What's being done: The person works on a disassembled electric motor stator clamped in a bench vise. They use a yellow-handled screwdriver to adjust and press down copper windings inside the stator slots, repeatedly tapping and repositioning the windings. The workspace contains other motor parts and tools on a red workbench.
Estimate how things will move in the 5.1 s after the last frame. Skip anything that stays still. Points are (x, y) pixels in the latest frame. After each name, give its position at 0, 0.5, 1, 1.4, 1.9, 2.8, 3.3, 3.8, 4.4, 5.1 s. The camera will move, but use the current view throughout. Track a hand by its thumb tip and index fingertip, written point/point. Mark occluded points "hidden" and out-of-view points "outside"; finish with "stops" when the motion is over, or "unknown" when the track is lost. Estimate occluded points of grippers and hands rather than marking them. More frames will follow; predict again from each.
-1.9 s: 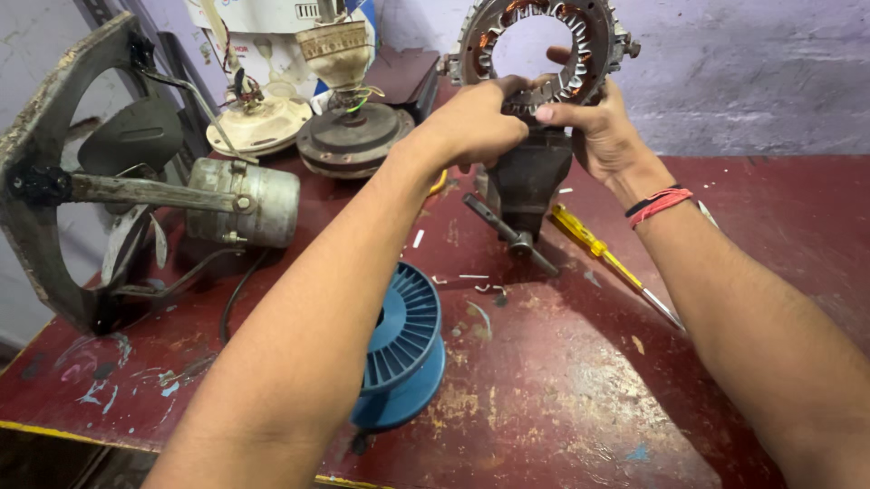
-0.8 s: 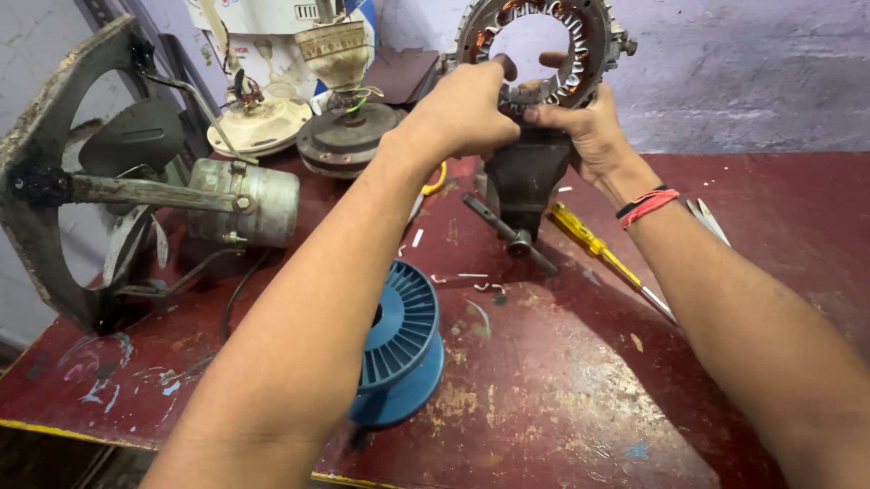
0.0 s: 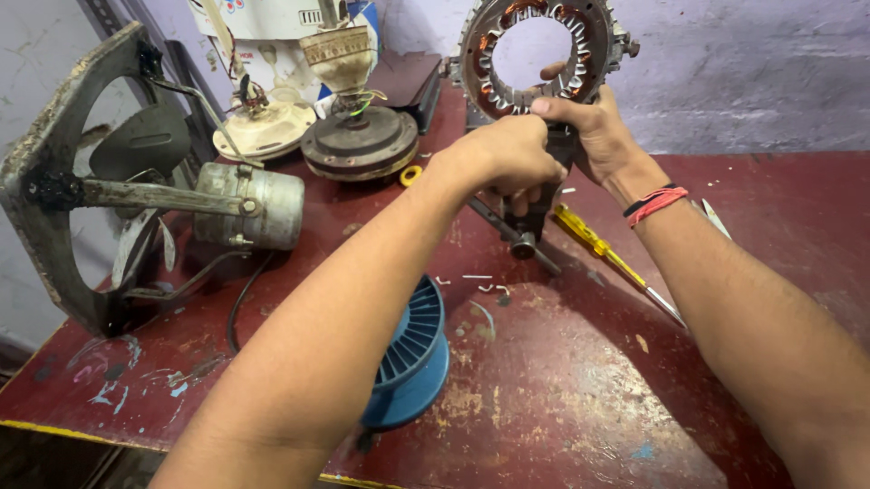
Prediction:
thin copper winding wire: hidden (563, 220) (557, 179) (538, 121) (529, 111) (533, 128) (538, 130) (542, 112) (553, 144) hidden
left hand: (560, 176)/(534, 192) (586, 221)/(551, 250) (579, 198)/(543, 209) (535, 113)/(501, 158) (525, 108)/(495, 150) (527, 133)/(493, 153) (528, 140)/(486, 159) (540, 115)/(516, 108) (435, 45)/(431, 71) (491, 113)/(475, 54)
right hand: (542, 108)/(550, 76) (538, 116)/(545, 77) (542, 119)/(551, 68) (545, 110)/(549, 64) (543, 104)/(551, 53) (535, 123)/(545, 63) (542, 122)/(550, 64) (578, 115)/(559, 68) (550, 106)/(562, 49) (547, 114)/(560, 83)

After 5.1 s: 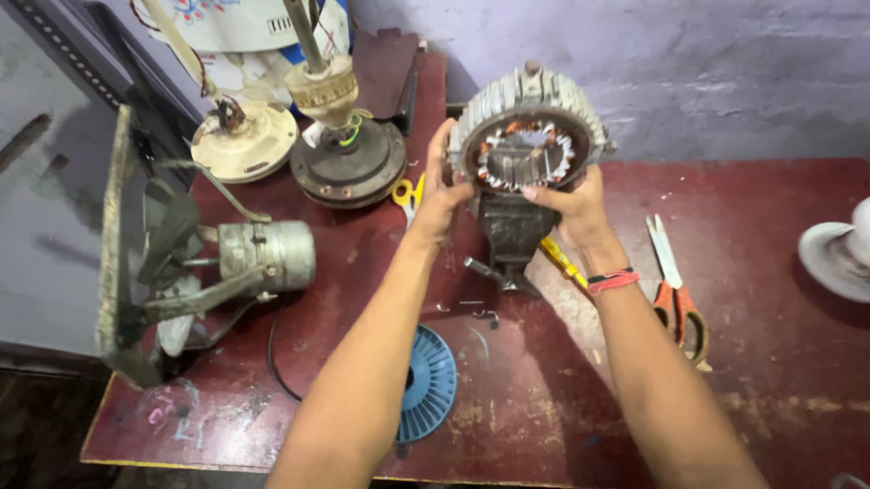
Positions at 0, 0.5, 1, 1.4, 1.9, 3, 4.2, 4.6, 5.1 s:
thin copper winding wire: hidden hidden hidden hidden (560, 247) (552, 261) (558, 363) hidden hidden
left hand: (473, 192)/(454, 121) (527, 194)/(511, 147) (530, 216)/(525, 173) (532, 220)/(524, 179) stops
right hand: (526, 193)/(538, 153) (537, 190)/(543, 142) (545, 212)/(548, 165) (602, 208)/(626, 174) (559, 249)/(566, 254) (553, 264)/(553, 273) (559, 372)/(570, 390) (602, 345)/(620, 296) (557, 213)/(558, 160)

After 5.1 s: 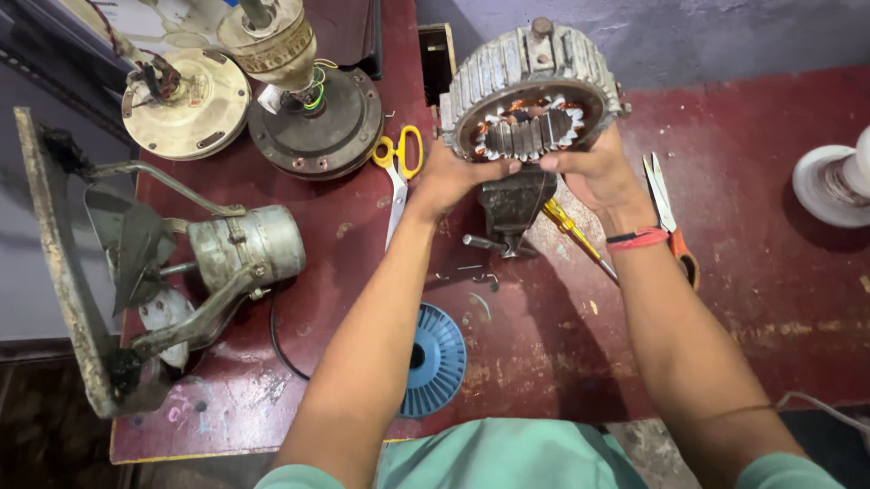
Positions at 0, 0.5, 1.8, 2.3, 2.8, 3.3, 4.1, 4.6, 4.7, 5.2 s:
thin copper winding wire: hidden hidden (540, 184) (556, 257) (550, 155) (540, 171) (532, 131) (521, 111) (520, 111) (547, 155)
left hand: (516, 169)/(506, 121) (513, 173)/(507, 131) (532, 196)/(543, 172) (533, 207)/(538, 190) (530, 188)/(520, 177) (518, 170)/(506, 169) (384, 130)/(406, 135) (443, 56)/(493, 71) (444, 59)/(488, 70) (446, 71)/(483, 74)
right hand: (543, 162)/(544, 101) (534, 167)/(545, 109) (541, 184)/(544, 185) (564, 267)/(565, 256) (562, 151)/(564, 149) (548, 176)/(566, 164) (540, 144)/(537, 127) (529, 126)/(521, 108) (530, 125)/(523, 108) (548, 165)/(558, 144)

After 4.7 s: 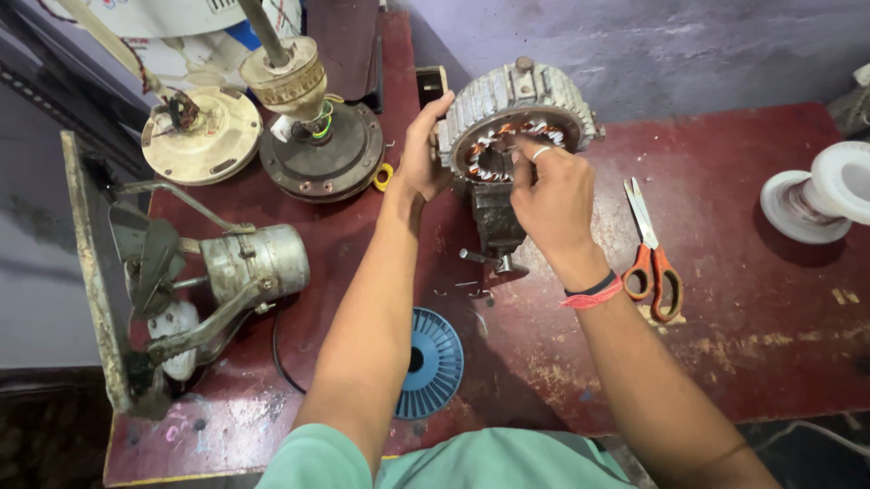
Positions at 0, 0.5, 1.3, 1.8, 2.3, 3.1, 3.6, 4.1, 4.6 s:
thin copper winding wire: (511, 141) (536, 179) (534, 178) (536, 182) (544, 198) (534, 180) (523, 184) stops
right hand: (520, 153)/(514, 138) (537, 187)/(545, 170) (538, 180)/(541, 186) (542, 184)/(544, 195) (546, 203)/(547, 214) (532, 186)/(582, 116) (522, 191)/(525, 146) (526, 197)/(532, 135) (532, 191)/(542, 185)

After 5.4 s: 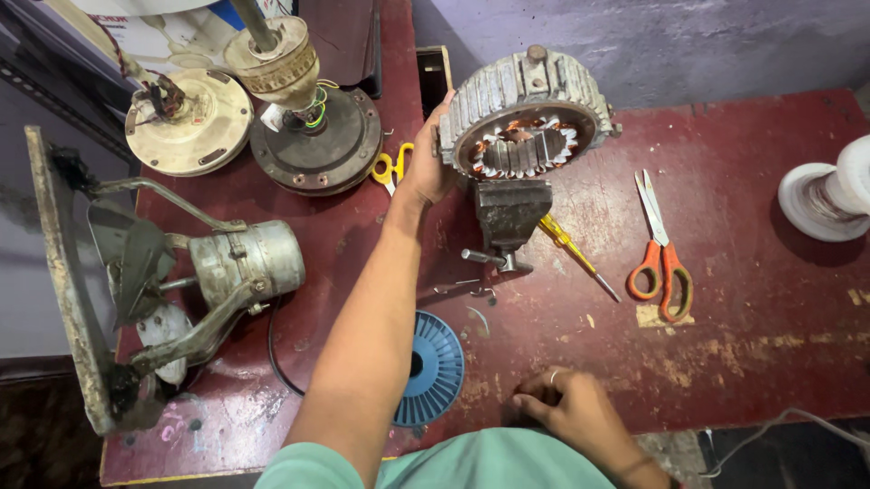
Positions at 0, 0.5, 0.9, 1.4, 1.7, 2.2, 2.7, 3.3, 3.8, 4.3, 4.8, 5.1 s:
thin copper winding wire: (518, 326) (523, 212) (535, 186) (520, 295) (520, 350) (538, 194) (532, 256) (562, 213) (537, 178) (532, 175) (534, 176) (529, 207)
left hand: (445, 97)/(478, 94) (376, 108)/(386, 109) (525, 187)/(531, 163) (540, 187)/(532, 161) (539, 192)/(530, 165) (520, 195)/(534, 165) (531, 205)/(538, 190) (534, 203)/(534, 189) (520, 195)/(508, 191) (523, 192)/(499, 185) (516, 185)/(511, 150) (515, 185)/(510, 153)
right hand: (518, 399)/(521, 388) (539, 190)/(542, 182) (542, 189)/(539, 184) (526, 315)/(522, 312) (526, 390)/(517, 377) (544, 203)/(536, 193) (536, 263)/(531, 263) (572, 219)/(575, 211) (547, 173)/(551, 181) (544, 168)/(548, 180) (543, 175)/(548, 176) (531, 211)/(543, 203)

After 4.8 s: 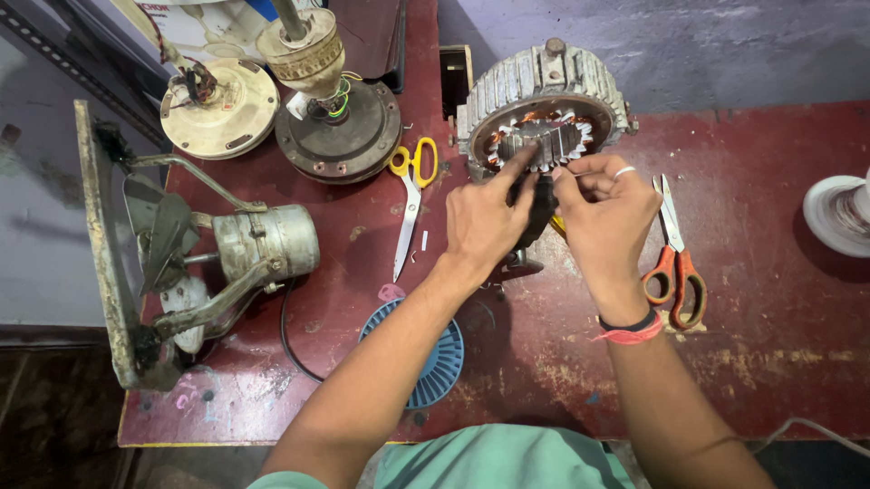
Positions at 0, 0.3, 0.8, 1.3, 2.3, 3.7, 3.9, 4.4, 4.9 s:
thin copper winding wire: (555, 170) (547, 200) (541, 173) (539, 173) (539, 176) (524, 174) (524, 174) (551, 176) (557, 156)
left hand: (535, 178)/(533, 143) (534, 178)/(532, 146) (529, 180)/(531, 162) (443, 84)/(494, 105) (455, 75)/(512, 103) (467, 86)/(505, 93) (468, 88)/(503, 94) stops
right hand: (563, 169)/(569, 171) (549, 205)/(562, 197) (547, 184)/(554, 167) (540, 180)/(544, 166) (541, 182)/(547, 172) (526, 178)/(532, 175) (523, 176)/(531, 172) (551, 180)/(549, 185) (554, 159)/(546, 177)

